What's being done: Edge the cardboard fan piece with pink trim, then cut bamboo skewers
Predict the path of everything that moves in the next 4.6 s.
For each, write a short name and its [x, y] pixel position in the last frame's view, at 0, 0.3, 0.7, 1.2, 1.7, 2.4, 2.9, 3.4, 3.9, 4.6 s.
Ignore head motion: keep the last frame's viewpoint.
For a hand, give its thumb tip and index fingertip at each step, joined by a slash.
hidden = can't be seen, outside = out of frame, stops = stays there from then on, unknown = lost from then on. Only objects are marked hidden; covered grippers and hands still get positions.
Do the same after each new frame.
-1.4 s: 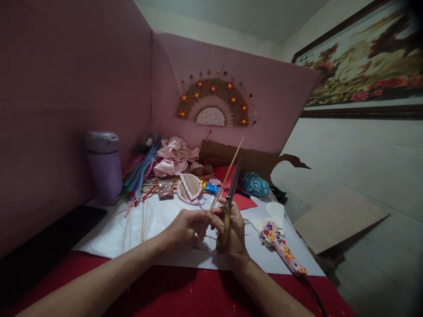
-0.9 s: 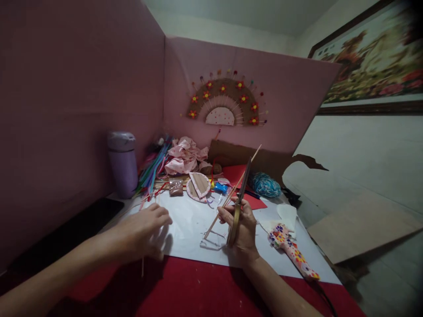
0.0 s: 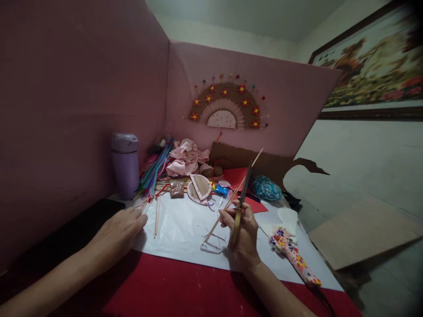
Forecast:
gold-handled scissors: [240, 208] [239, 208] [236, 210] [225, 219] [226, 214] [218, 212] [213, 212] [213, 213] [229, 209] [227, 181]
bamboo skewer: [233, 196] [232, 196] [229, 197] [219, 193] [203, 180] [208, 182] [207, 182] [209, 180] [210, 182] [212, 174]
thin bamboo skewer: [135, 225] [142, 221] [143, 215] stops
left hand: [142, 226]/[143, 236] [159, 230]/[158, 240] [213, 206]/[215, 205] [222, 212]/[221, 214] [209, 194]/[208, 200] [210, 195]/[209, 201] [209, 195]/[208, 202] [210, 192]/[210, 199] [211, 194]/[210, 201] [211, 190]/[212, 199]
right hand: [224, 210]/[234, 202] [223, 210]/[233, 203] [218, 215]/[229, 204] [208, 223]/[221, 204] [210, 219]/[219, 208] [205, 223]/[212, 210] [206, 228]/[210, 214] [205, 226]/[208, 213] [217, 207]/[221, 201] [208, 184]/[219, 174]

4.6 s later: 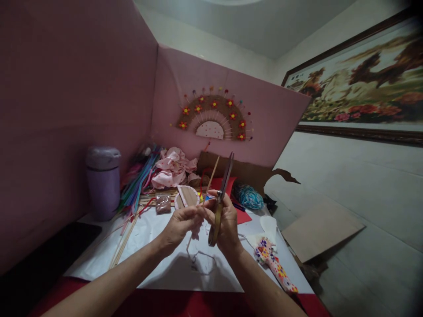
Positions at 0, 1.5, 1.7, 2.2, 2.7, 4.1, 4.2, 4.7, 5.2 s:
gold-handled scissors: [219, 203] [205, 226] [203, 229] [202, 229] [202, 230] [205, 235] stops
bamboo skewer: [205, 195] [186, 204] [186, 209] [186, 214] [186, 216] [187, 222] [188, 221] [188, 217] [186, 224]
left hand: [204, 214]/[204, 222] [185, 206]/[183, 219] [186, 210]/[184, 221] [185, 214]/[183, 225] [186, 216]/[184, 228] [189, 219]/[183, 230] [190, 220]/[184, 231] [188, 220]/[187, 230] [191, 223]/[185, 231]
right hand: [202, 208]/[211, 195] [203, 244]/[200, 236] [199, 242]/[198, 237] [199, 242]/[196, 236] [199, 243]/[196, 237] [198, 256]/[198, 241] [198, 255]/[199, 241] [196, 251]/[198, 241] [195, 258]/[199, 245]

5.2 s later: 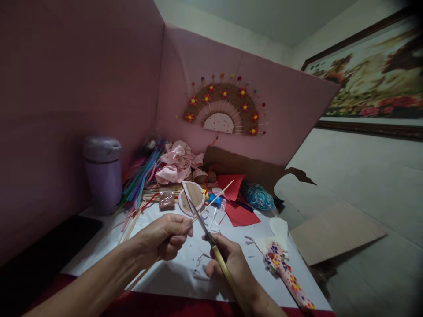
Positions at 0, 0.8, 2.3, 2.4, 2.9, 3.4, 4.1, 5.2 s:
gold-handled scissors: [211, 241] [211, 244] [202, 248] stops
bamboo skewer: [190, 225] [189, 226] [191, 230] [191, 230] [191, 231] [189, 234] [193, 243] [184, 231]
left hand: [196, 225]/[189, 233] [194, 230]/[183, 236] [195, 229]/[186, 237] [195, 230]/[185, 238] [194, 231]/[184, 239] [190, 232]/[183, 241] [198, 241]/[187, 251] [189, 228]/[183, 238]
right hand: [200, 265]/[204, 248] [198, 273]/[202, 248] [208, 228]/[202, 223] [208, 229]/[202, 223] [206, 230]/[201, 227] [202, 233]/[200, 233] [206, 245]/[204, 246] [207, 234]/[200, 236]

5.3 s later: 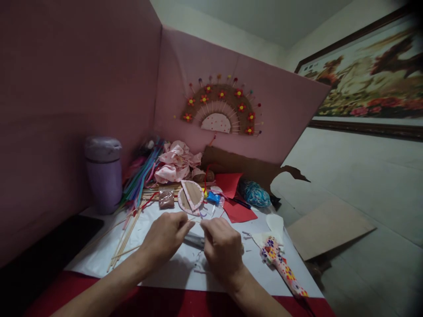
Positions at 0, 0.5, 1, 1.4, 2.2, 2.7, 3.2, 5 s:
bamboo skewer: [184, 224] [172, 235] [173, 241] [166, 248] [123, 236] hidden hidden hidden
bundle of bamboo skewers: [159, 188] [159, 188] [159, 188] [159, 188] [159, 188] [159, 188] [159, 188] [184, 179]
left hand: [194, 221]/[183, 234] [195, 209]/[193, 222] [196, 210]/[197, 213] [195, 208]/[196, 212] [143, 202]/[150, 200] [169, 202]/[170, 205] [195, 187]/[198, 187] [200, 183]/[199, 178]
right hand: [208, 227]/[200, 228] [206, 225]/[201, 225] [207, 222]/[203, 222] [209, 224]/[208, 233] [208, 228]/[206, 234] [204, 231]/[202, 239] [202, 234]/[199, 244] [199, 237]/[193, 246]

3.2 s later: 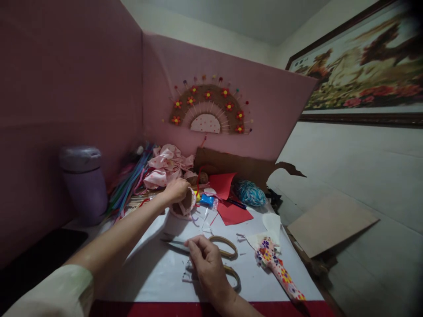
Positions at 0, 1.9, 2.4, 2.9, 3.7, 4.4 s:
bundle of bamboo skewers: [149, 195] [171, 184] [171, 181] [182, 178] [210, 170] hidden
red pipe cleaner: [198, 189] [200, 196] [200, 196] [208, 197] [226, 200] [240, 249]
left hand: [187, 191]/[190, 191] [192, 186]/[192, 181] [185, 184]/[184, 179] unknown
right hand: [188, 241]/[186, 251] [185, 245]/[180, 254] [184, 246]/[180, 255] [185, 247]/[179, 257] [183, 250]/[178, 259] [182, 252]/[178, 261]

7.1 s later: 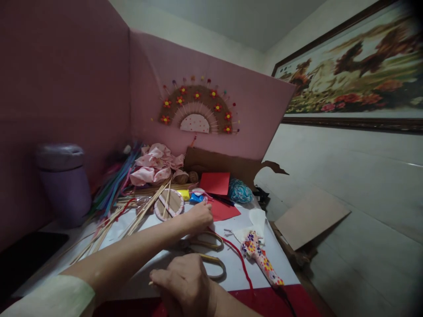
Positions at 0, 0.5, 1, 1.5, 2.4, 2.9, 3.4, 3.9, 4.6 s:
red pipe cleaner: [228, 242] [203, 165] [115, 155] hidden hidden hidden hidden hidden hidden
long bamboo skewer: [168, 198] [168, 198] [168, 198] [165, 200] [169, 192] [172, 195] [175, 192] [185, 188] [163, 201]
left hand: [208, 224]/[207, 226] [181, 174]/[181, 176] [141, 164]/[127, 171] [177, 204]/[167, 209] [174, 221]/[172, 224] [177, 233]/[173, 238] [175, 240]/[173, 243] [177, 240]/[178, 243] [175, 229]/[171, 237]
right hand: [162, 289]/[148, 283] [160, 285]/[152, 283] [158, 285]/[151, 282] [163, 282]/[150, 279] [191, 233]/[187, 234] [177, 242]/[175, 246] [178, 241]/[176, 246] [177, 244]/[172, 250] [180, 242]/[178, 249]

